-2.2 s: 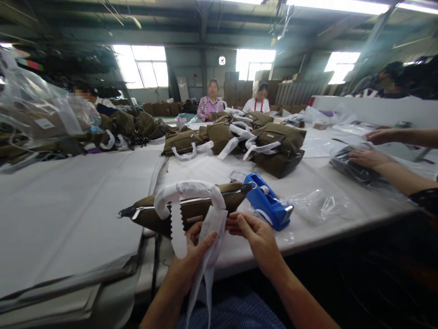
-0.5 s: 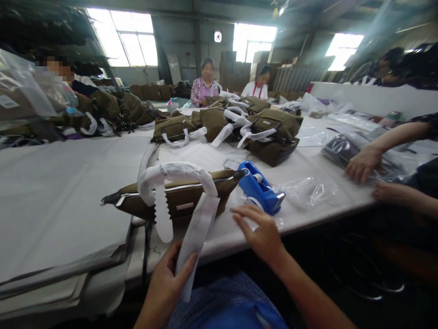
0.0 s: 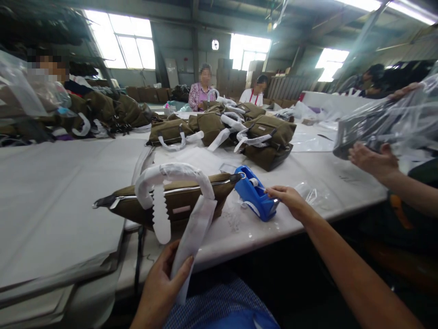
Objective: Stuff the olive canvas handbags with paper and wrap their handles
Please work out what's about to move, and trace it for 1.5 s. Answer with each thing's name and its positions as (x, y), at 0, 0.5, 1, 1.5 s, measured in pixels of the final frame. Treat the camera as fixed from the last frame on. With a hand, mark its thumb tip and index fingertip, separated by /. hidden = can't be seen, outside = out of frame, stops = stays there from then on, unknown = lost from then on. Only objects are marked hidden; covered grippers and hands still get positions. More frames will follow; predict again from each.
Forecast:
right hand: (264, 189)/(265, 197) (279, 203)/(279, 208) (217, 250)/(218, 258) (190, 247)/(200, 253)

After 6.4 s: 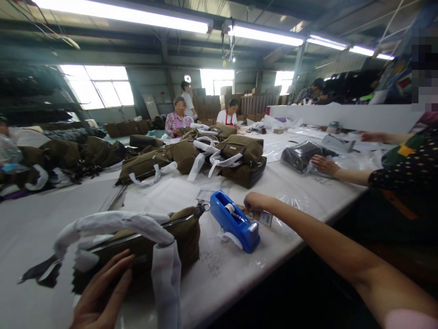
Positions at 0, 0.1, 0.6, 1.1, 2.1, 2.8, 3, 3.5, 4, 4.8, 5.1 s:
olive canvas handbag: (130, 251) (130, 251) (122, 256) (131, 260) (128, 282) (115, 293) (112, 296) (116, 280) (113, 279) (110, 278) (112, 274)
barcode hang tag: (265, 218) (265, 218) (258, 215) (262, 207) (157, 308) (129, 322) (134, 311) (120, 320) outside (111, 325) (113, 325)
left hand: (128, 273)/(130, 258) (129, 273)/(130, 258) (129, 275)/(132, 261) (120, 282)/(124, 266) (76, 298)/(107, 281) (51, 289)/(63, 289) (14, 317)/(14, 312) (127, 295)/(129, 290) (127, 287)/(134, 276) (125, 284)/(131, 278) (125, 286)/(130, 280)
right hand: (243, 210)/(245, 207) (244, 211)/(246, 209) (237, 205)/(241, 207) (244, 178)/(246, 180) (140, 257)/(145, 260) (119, 289)/(133, 271) (125, 281)/(137, 267) (138, 266)/(137, 269) (134, 281)/(141, 266) stops

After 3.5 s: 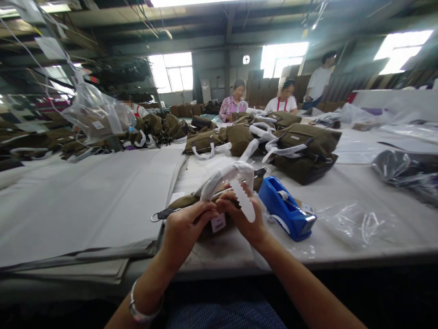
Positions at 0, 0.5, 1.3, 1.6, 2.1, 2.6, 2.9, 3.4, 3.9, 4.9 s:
olive canvas handbag: (209, 203) (209, 201) (210, 200) (211, 199) (211, 199) (211, 200) (212, 199) (212, 199) (212, 199) (209, 172)
barcode hang tag: (218, 222) (210, 227) (211, 223) (212, 224) (213, 223) (213, 224) (214, 224) (214, 225) (212, 228) (227, 201)
left hand: (215, 214)/(217, 211) (213, 210)/(217, 206) (213, 208)/(215, 206) (214, 209)/(215, 207) (214, 210)/(215, 208) (213, 212)/(215, 210) (213, 212)/(215, 211) (212, 213)/(214, 213) (211, 211)/(214, 210) (205, 181)/(190, 169)
right hand: (221, 201)/(219, 203) (222, 207)/(223, 202) (221, 208)/(222, 201) (219, 209)/(220, 202) (221, 206)/(223, 199) (221, 208)/(221, 201) (222, 208)/(222, 201) (223, 208)/(219, 206) (220, 208)/(214, 207) (278, 162)/(278, 141)

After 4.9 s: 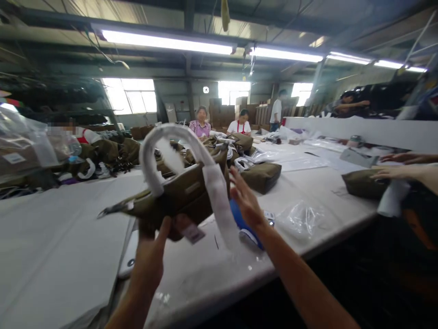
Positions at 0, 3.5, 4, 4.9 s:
olive canvas handbag: (177, 199) (307, 185) stops
olive canvas handbag: hidden (169, 154) (157, 152) (162, 205)
right hand: (231, 186)/(231, 166) (175, 155)/(175, 159) (161, 150)/(161, 151) (193, 202)/(188, 207)

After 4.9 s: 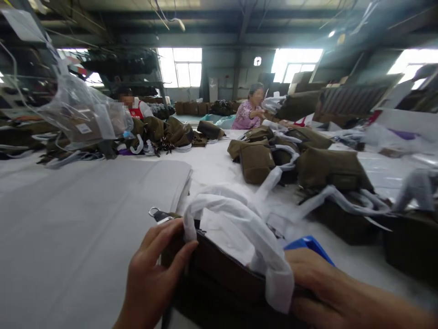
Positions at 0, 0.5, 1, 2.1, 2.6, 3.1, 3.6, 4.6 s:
olive canvas handbag: (226, 279) hidden hidden outside outside outside outside outside
left hand: (191, 239)/(185, 223) outside outside outside outside outside (142, 283)/(148, 246) outside

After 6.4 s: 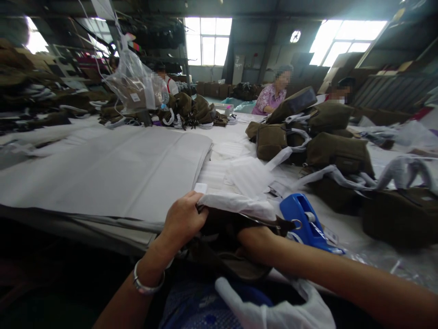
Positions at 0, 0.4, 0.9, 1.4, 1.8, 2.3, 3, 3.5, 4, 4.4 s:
olive canvas handbag: (233, 242) (232, 239) (230, 238) (234, 238) (221, 246) stops
coiled black shoulder strap: hidden hidden (242, 208) (238, 201) (209, 196) (174, 182) (165, 197) (171, 188) (187, 192) (182, 212)
left hand: (203, 207)/(205, 207) (203, 206)/(204, 205) (205, 193)/(203, 183) (211, 217)/(209, 197) (201, 200)/(201, 201) (181, 194)/(184, 189) (152, 178)/(151, 170) (147, 176)/(156, 180) (169, 182)/(173, 181) (181, 200)/(183, 192)

